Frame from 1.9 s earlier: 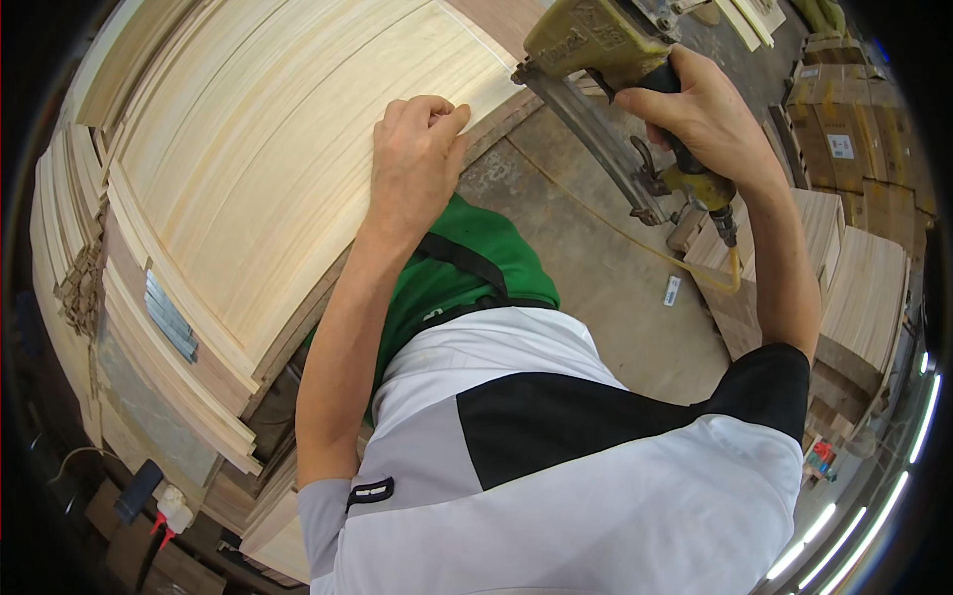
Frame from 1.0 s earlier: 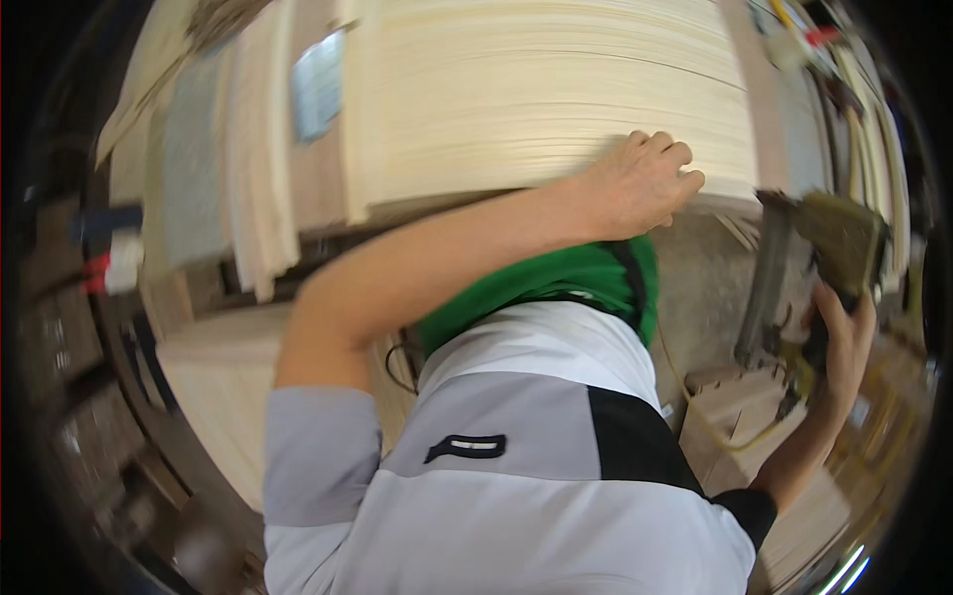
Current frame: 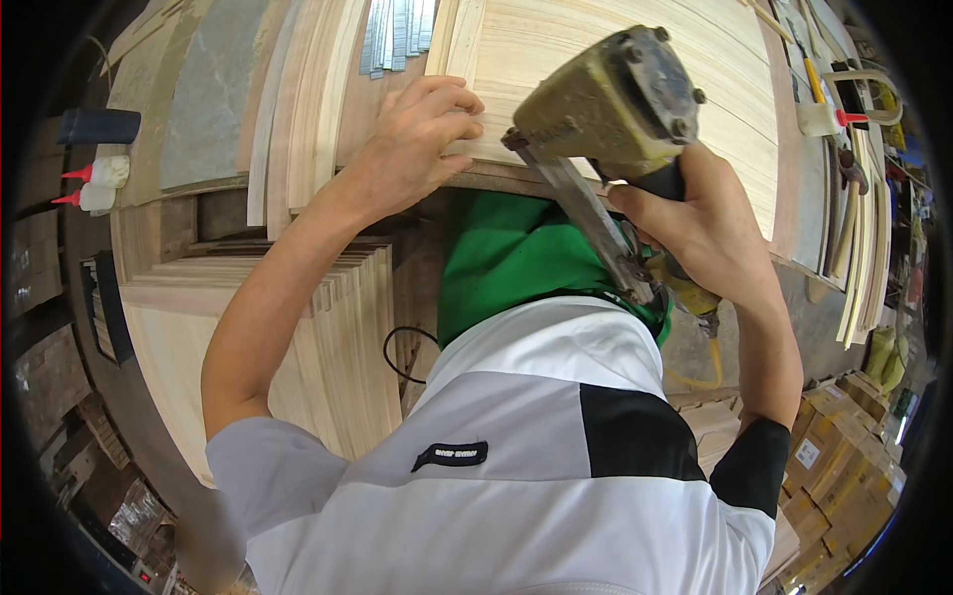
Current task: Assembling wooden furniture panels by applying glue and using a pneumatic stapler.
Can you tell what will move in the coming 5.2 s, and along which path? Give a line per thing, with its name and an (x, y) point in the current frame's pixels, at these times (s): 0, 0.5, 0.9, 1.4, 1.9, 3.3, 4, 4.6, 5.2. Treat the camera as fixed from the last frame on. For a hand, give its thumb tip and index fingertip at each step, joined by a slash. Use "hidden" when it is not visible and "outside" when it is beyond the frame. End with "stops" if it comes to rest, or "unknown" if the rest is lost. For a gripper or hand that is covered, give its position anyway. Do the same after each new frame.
olive-gold pneumatic stapler: (610, 149) (644, 166) (747, 222) (824, 256) (824, 248) (816, 252) (818, 244) (821, 234) (822, 229)
narrow wooden strip: hidden hidden hidden hidden (325, 43) outside outside (748, 118) (758, 133)
left hand: (462, 157)/(471, 136) (458, 155)/(466, 134) (449, 159)/(462, 135) (425, 165)/(453, 136) (349, 30)/(339, 33) outside outside (764, 100)/(765, 69) (773, 122)/(766, 91)
right hand: (623, 189)/(635, 165) (653, 210)/(658, 178) (745, 258)/(754, 246) (825, 267)/(825, 270) (834, 247)/(833, 256) (826, 252)/(825, 259) (826, 241)/(825, 244) stops

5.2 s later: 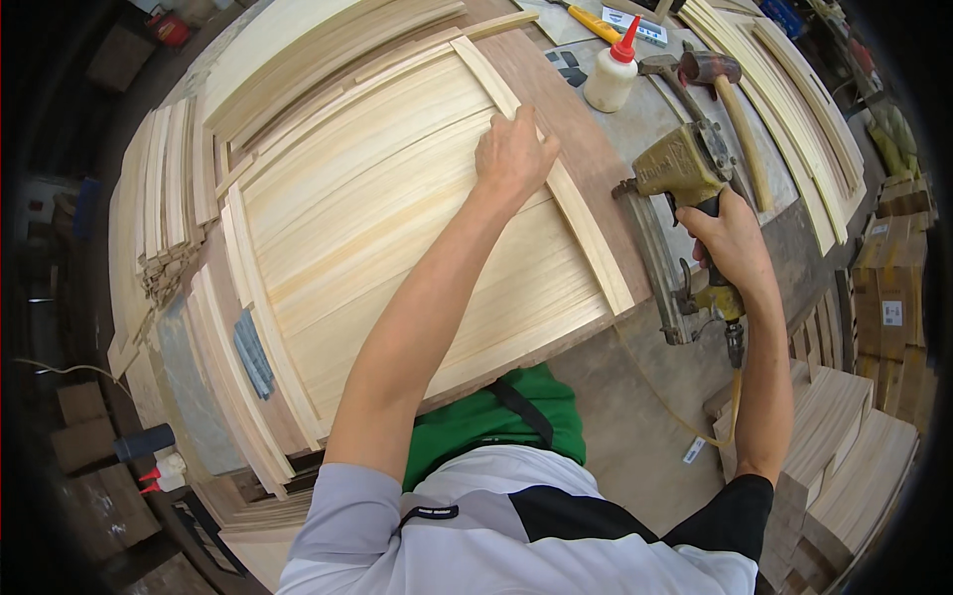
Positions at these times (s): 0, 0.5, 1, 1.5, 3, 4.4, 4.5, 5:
olive-gold pneumatic stapler: (681, 201) (682, 202) (683, 211) (679, 206) (538, 32) (700, 349) (702, 345) (693, 331)
narrow wooden strip: (548, 167) (541, 156) (538, 162) (548, 163) (567, 169) (544, 167) stops
left hand: (549, 142)/(525, 111) (551, 134)/(526, 108) (547, 139)/(522, 112) (524, 111)/(508, 86) (517, 102)/(511, 91) (597, 293)/(601, 265) (602, 293)/(605, 263) (608, 294)/(610, 261)
right hand: (684, 212)/(697, 216) (681, 209)/(692, 221) (682, 210)/(691, 217) (682, 221)/(696, 229) (533, 28)/(554, 34) (709, 351)/(713, 331) (711, 355)/(711, 325) (702, 338)/(707, 308)

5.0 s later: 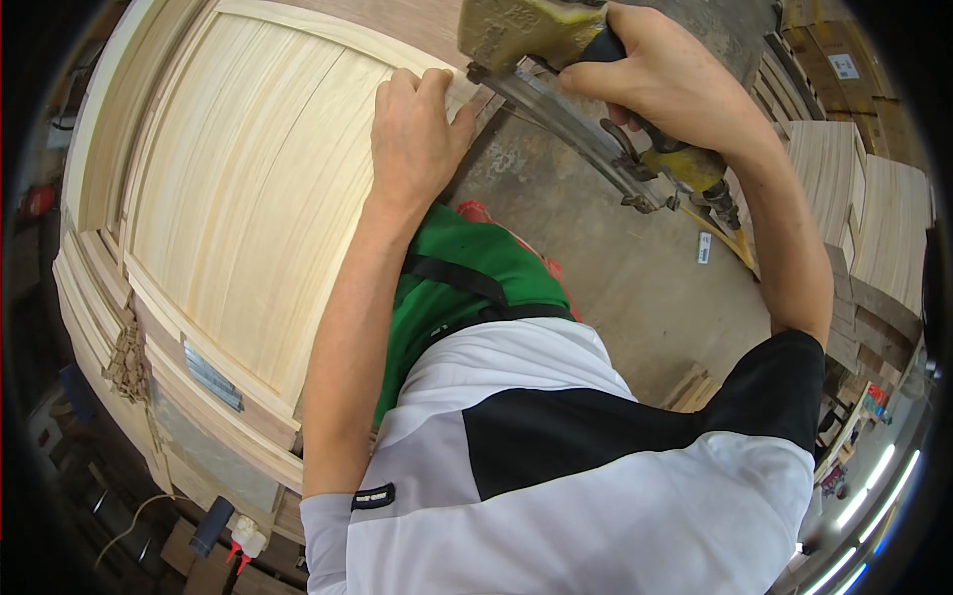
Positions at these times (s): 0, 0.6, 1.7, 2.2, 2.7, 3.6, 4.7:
olive-gold pneumatic stapler: (566, 68) (556, 72) outside outside outside outside outside
narrow wooden strip: (351, 34) (344, 35) (376, 20) stops
left hand: (470, 105)/(451, 71) (474, 110)/(457, 72) (482, 118)/(467, 76) (495, 119)/(470, 79) (487, 104)/(466, 70) (404, 78)/(397, 64) (309, 234)/(293, 226)
right hand: (573, 63)/(572, 39) (566, 67)/(578, 53) outside outside outside outside outside

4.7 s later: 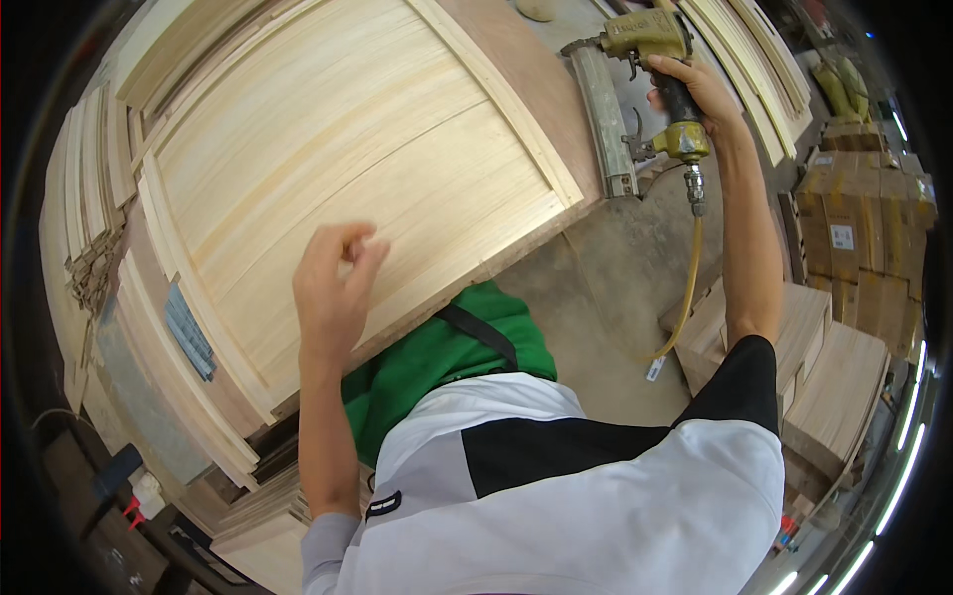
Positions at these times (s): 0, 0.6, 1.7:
olive-gold pneumatic stapler: (643, 77) (603, 61) (603, 61)
narrow wooden strip: (499, 86) (499, 86) (481, 35)
left hand: (381, 251)/(367, 235) (363, 358)/(338, 334) (238, 393)/(223, 368)
right hand: (649, 60)/(650, 72) (613, 93)/(620, 73) (548, 131)/(557, 129)

